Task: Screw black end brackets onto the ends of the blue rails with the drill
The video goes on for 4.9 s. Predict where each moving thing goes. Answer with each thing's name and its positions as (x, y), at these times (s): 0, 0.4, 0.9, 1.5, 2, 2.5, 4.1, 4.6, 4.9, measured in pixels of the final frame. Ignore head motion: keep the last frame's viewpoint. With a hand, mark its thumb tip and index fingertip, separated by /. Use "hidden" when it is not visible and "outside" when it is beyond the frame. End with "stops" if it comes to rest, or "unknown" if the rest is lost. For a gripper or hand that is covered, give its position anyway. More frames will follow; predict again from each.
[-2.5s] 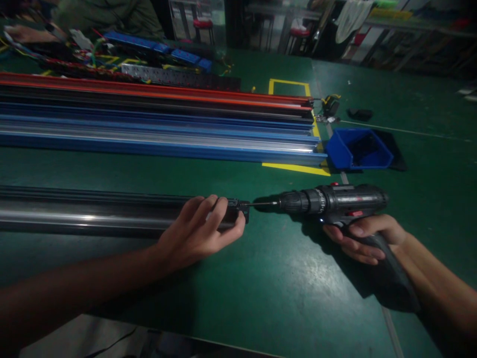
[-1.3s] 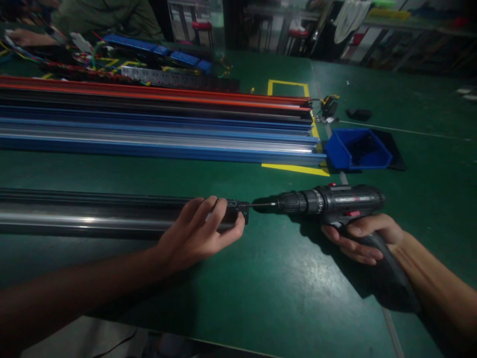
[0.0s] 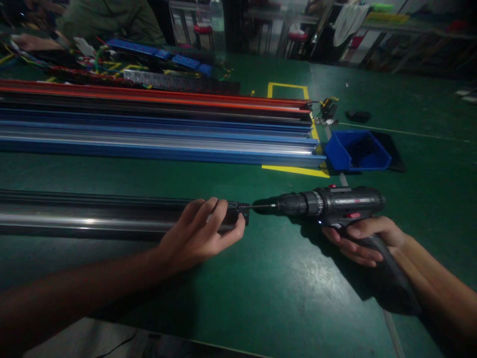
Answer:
black cordless drill: (345, 205) (345, 205) (344, 205) (357, 212) (418, 222) outside (393, 299) (409, 302) (399, 300)
black and silver rail: (123, 217) (124, 216) (124, 216) (72, 219) outside outside outside (2, 226) outside
left hand: (227, 227)/(243, 217) (227, 227)/(242, 216) (227, 226)/(243, 216) (236, 229)/(242, 214) (238, 229)/(243, 212) (240, 228)/(244, 209) (272, 228)/(268, 210) (296, 236)/(288, 216) (298, 240)/(311, 208)
right hand: (349, 232)/(337, 239) (349, 232)/(338, 239) (349, 232)/(336, 239) (352, 232)/(328, 238) (376, 239)/(343, 234) (430, 294)/(396, 265) (392, 288)/(370, 272) (402, 297)/(380, 276) (398, 300)/(374, 271)

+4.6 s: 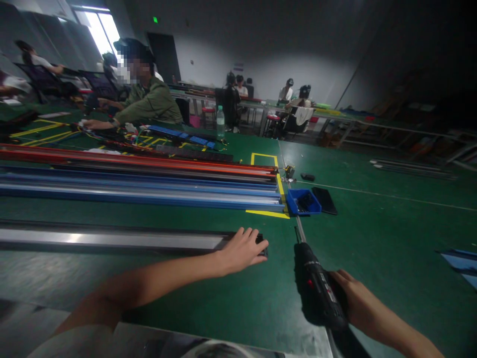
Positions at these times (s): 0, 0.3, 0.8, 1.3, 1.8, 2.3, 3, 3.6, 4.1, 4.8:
black and silver rail: (127, 241) (119, 240) (105, 239) (76, 239) (88, 245) (90, 250) (95, 254) (108, 253) stops
blue and silver rail: (138, 196) (138, 196) (138, 196) (138, 196) (138, 196) (138, 196) (138, 196) (138, 196) (103, 196) (115, 198)
left hand: (266, 259)/(261, 245) (267, 261)/(274, 239) (189, 269)/(203, 227) (140, 248)/(140, 229) (149, 254)/(148, 234) (149, 261)/(151, 240) (158, 268)/(159, 244) (146, 220)/(150, 202) (139, 206)/(142, 193) (141, 204)/(140, 196)
right hand: (334, 301)/(322, 288) (335, 306)/(321, 286) (324, 283)/(317, 248) (260, 242)/(263, 251) (271, 252)/(276, 261) (278, 260)/(282, 269) (287, 264)/(289, 272) (287, 226)/(289, 225) (267, 217)/(268, 201) (266, 217)/(268, 200)

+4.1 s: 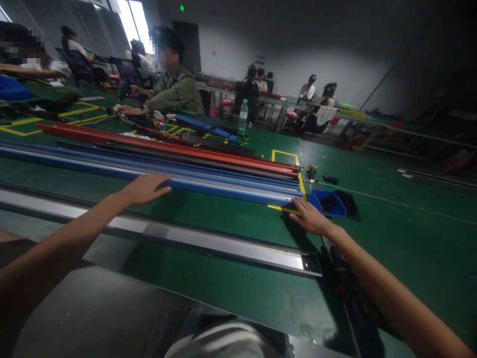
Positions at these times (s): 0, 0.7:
blue and silver rail: (149, 176) (159, 180)

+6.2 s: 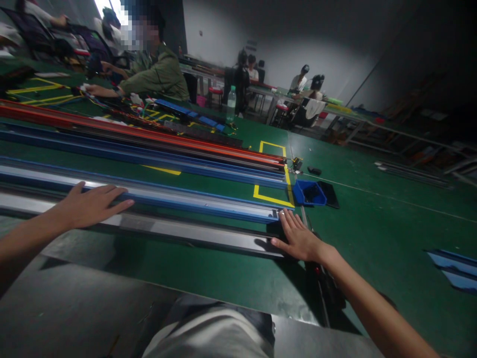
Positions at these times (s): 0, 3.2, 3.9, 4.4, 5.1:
blue and silver rail: (130, 193) (141, 202) stops
right hand: (270, 241)/(278, 212) (289, 213)/(281, 203) (272, 184)/(273, 175) (269, 186)/(273, 176) (268, 188)/(274, 178)

